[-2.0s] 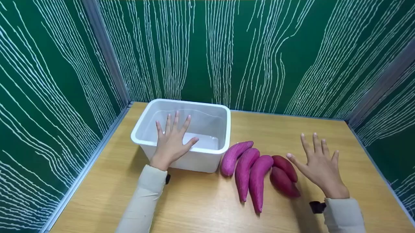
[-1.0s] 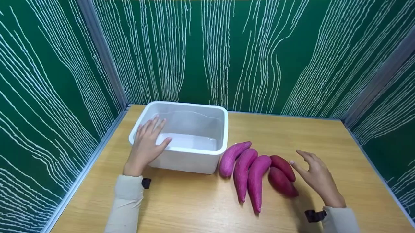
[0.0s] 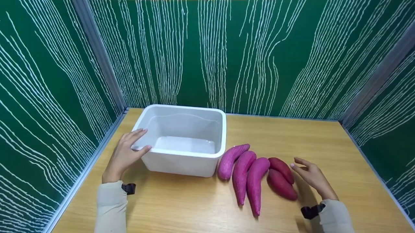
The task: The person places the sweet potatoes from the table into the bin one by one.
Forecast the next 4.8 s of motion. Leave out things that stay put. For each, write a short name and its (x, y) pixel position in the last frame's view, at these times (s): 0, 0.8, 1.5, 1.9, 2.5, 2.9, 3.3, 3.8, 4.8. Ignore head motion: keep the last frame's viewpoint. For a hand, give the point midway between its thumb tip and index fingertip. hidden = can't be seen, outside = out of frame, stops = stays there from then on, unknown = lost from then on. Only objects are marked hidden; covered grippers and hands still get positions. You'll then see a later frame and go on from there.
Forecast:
small red sweet potato: (282, 169) (282, 169) (280, 168) (281, 168) (281, 168) (284, 166) (282, 161) (274, 152) (255, 136)
left hand: (158, 137) (158, 145) stops
right hand: (301, 160) (297, 163) (293, 167) (293, 167) (294, 166) (297, 162) (295, 157) (287, 148) (269, 131)

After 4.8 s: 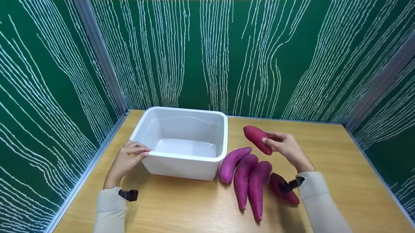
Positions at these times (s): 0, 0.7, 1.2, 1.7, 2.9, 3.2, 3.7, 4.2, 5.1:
small red sweet potato: (257, 139) (241, 130) (230, 126) (222, 125) (213, 126) (211, 126) (192, 150) stops
right hand: (271, 135) (253, 125) (243, 121) (234, 120) (224, 122) (223, 122) (224, 123) (224, 123) (244, 126)

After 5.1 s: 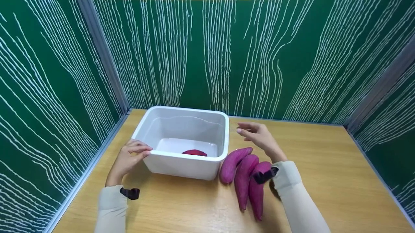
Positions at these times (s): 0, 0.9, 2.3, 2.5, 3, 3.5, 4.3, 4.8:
plump dark red sweet potato: (273, 188) (273, 188) (273, 188) (273, 188) (284, 189) stops
right hand: (246, 126) (274, 143) (292, 175) (292, 177) (290, 180) stops

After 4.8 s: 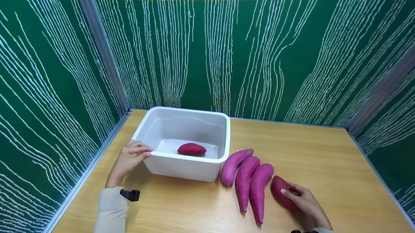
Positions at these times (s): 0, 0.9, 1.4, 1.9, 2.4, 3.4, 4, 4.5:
plump dark red sweet potato: (285, 193) (285, 186) (283, 175) (278, 162) (273, 154) (258, 140) (242, 134) (232, 130)
right hand: (292, 185) (294, 176) (291, 166) (286, 154) (282, 146) (265, 133) (247, 127) (238, 123)

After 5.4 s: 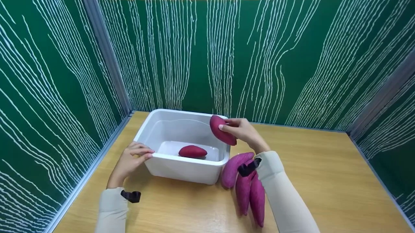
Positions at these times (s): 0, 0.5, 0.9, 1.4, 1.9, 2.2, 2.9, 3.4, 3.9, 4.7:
right hand: (228, 124) (227, 124) (227, 125) (226, 123) (227, 125) (227, 126) (232, 127) (244, 132) (255, 144) (269, 162)

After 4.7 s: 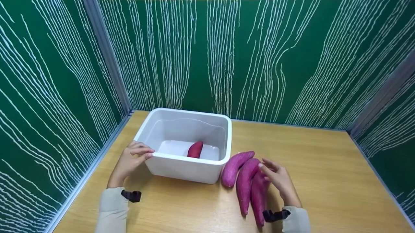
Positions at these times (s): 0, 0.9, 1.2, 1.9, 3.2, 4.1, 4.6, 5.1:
long purple sweet potato: (258, 193) (258, 193) (258, 193) (258, 193) (260, 192) (263, 184) (262, 179) (260, 172)
right hand: (270, 161) (279, 174) (276, 176) (276, 177) (278, 178) (279, 170) (278, 164) (276, 158)

